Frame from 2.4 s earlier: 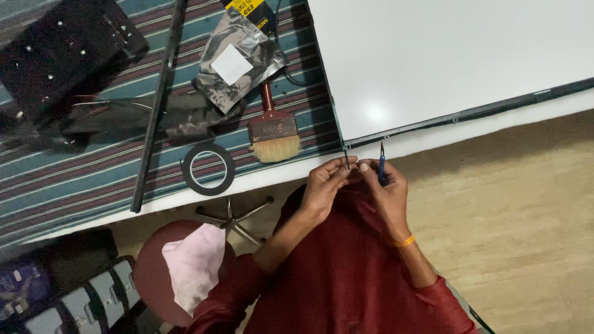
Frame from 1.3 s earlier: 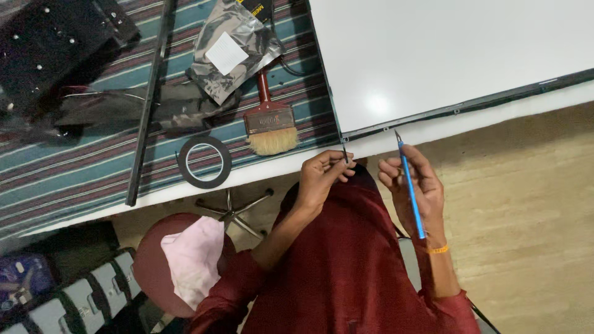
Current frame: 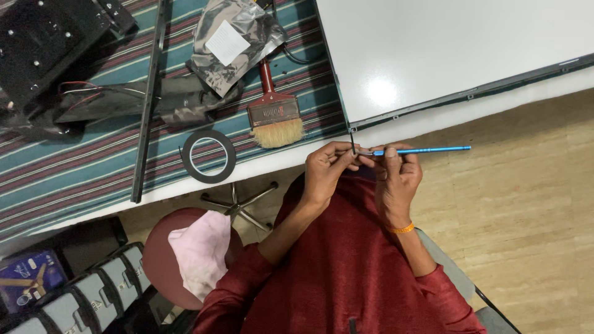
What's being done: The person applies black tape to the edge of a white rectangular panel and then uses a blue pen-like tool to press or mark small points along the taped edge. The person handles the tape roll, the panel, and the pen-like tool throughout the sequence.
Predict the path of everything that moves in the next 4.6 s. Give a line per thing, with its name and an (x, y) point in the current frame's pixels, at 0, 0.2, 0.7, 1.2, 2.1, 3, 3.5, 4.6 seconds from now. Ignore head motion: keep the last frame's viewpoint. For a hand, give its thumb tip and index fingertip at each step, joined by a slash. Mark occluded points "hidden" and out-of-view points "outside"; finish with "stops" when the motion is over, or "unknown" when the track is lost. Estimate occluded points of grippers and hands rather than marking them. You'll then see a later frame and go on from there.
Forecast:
blue craft knife: (416, 150) (416, 150) (413, 149) (414, 149) (440, 152) (363, 189) (428, 186) (417, 167)
right hand: (392, 150)/(387, 149) (392, 148)/(387, 148) (391, 148)/(386, 148) (392, 146)/(385, 147) (416, 151)/(412, 149) (345, 178)/(353, 172) (406, 166)/(398, 155) (387, 158)/(387, 157)

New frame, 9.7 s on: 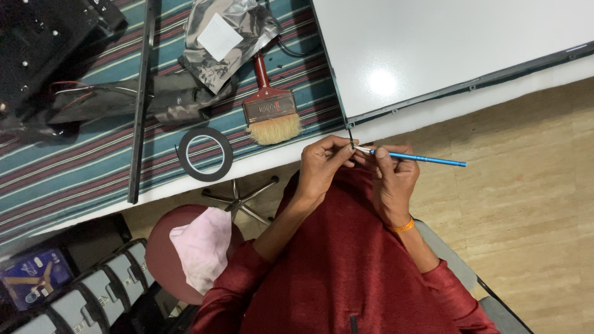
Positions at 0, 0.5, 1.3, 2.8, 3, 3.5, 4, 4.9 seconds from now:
blue craft knife: (412, 157) (410, 157) (386, 180) (415, 155) (414, 154) (413, 154) (385, 168) (421, 168)
right hand: (382, 150)/(382, 151) (384, 149)/(382, 150) (363, 165)/(368, 160) (386, 146)/(384, 148) (386, 144)/(384, 146) (387, 144)/(385, 145) (362, 150)/(360, 144) (389, 154)/(380, 146)

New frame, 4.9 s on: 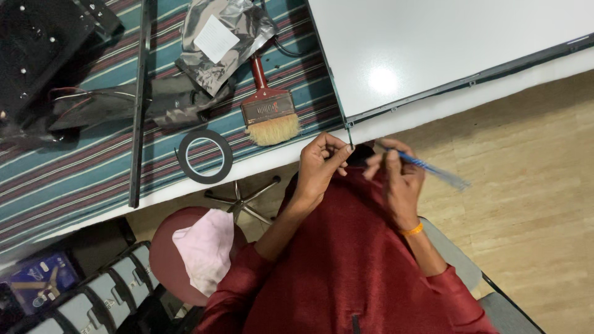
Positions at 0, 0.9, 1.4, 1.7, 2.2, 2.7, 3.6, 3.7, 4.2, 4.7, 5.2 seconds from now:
left hand: (350, 147)/(347, 148) (352, 148)/(358, 141) stops
right hand: (388, 152)/(379, 144) (378, 150)/(386, 149) (375, 151)/(384, 152) (375, 151)/(383, 154) (381, 150)/(387, 152) (381, 153)/(384, 152) (379, 151)/(383, 152) stops

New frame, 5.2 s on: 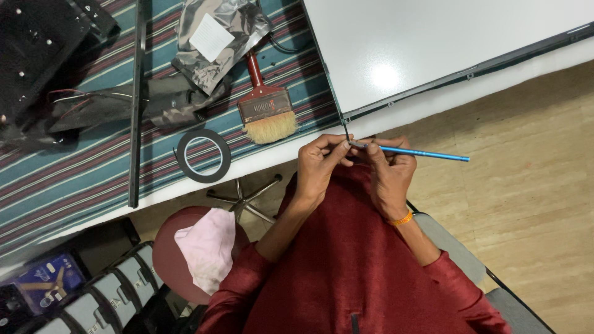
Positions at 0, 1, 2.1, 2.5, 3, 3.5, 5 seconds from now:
blue craft knife: (412, 152) (399, 140) (404, 139) (385, 168) (383, 167) (386, 166) (393, 177)
left hand: (348, 144)/(353, 137) (332, 131)/(347, 130) (337, 137)/(347, 137) stops
right hand: (372, 144)/(377, 145) (367, 132)/(371, 135) (397, 135)/(384, 137) (349, 153)/(360, 144) (354, 150)/(356, 145) (355, 147)/(358, 144) (376, 151)/(373, 143)

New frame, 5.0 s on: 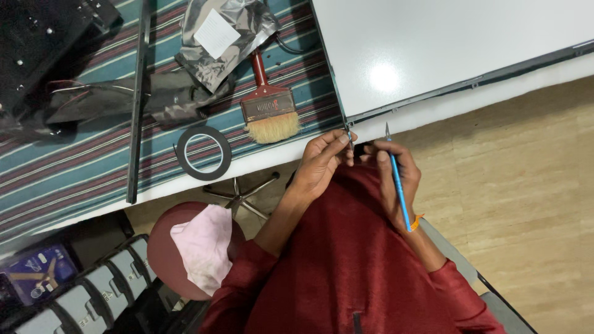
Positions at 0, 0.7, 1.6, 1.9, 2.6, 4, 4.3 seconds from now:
blue craft knife: (397, 180) (387, 173) (390, 170) stops
left hand: (344, 138)/(354, 139) (344, 139)/(353, 138) (345, 140)/(354, 139) (344, 139)/(354, 137) (349, 153)/(349, 141) stops
right hand: (381, 154)/(378, 146) (354, 154)/(367, 145) (358, 150)/(368, 144) (360, 152)/(370, 145) (360, 152)/(369, 146) (361, 151)/(371, 147) (357, 155)/(370, 147)

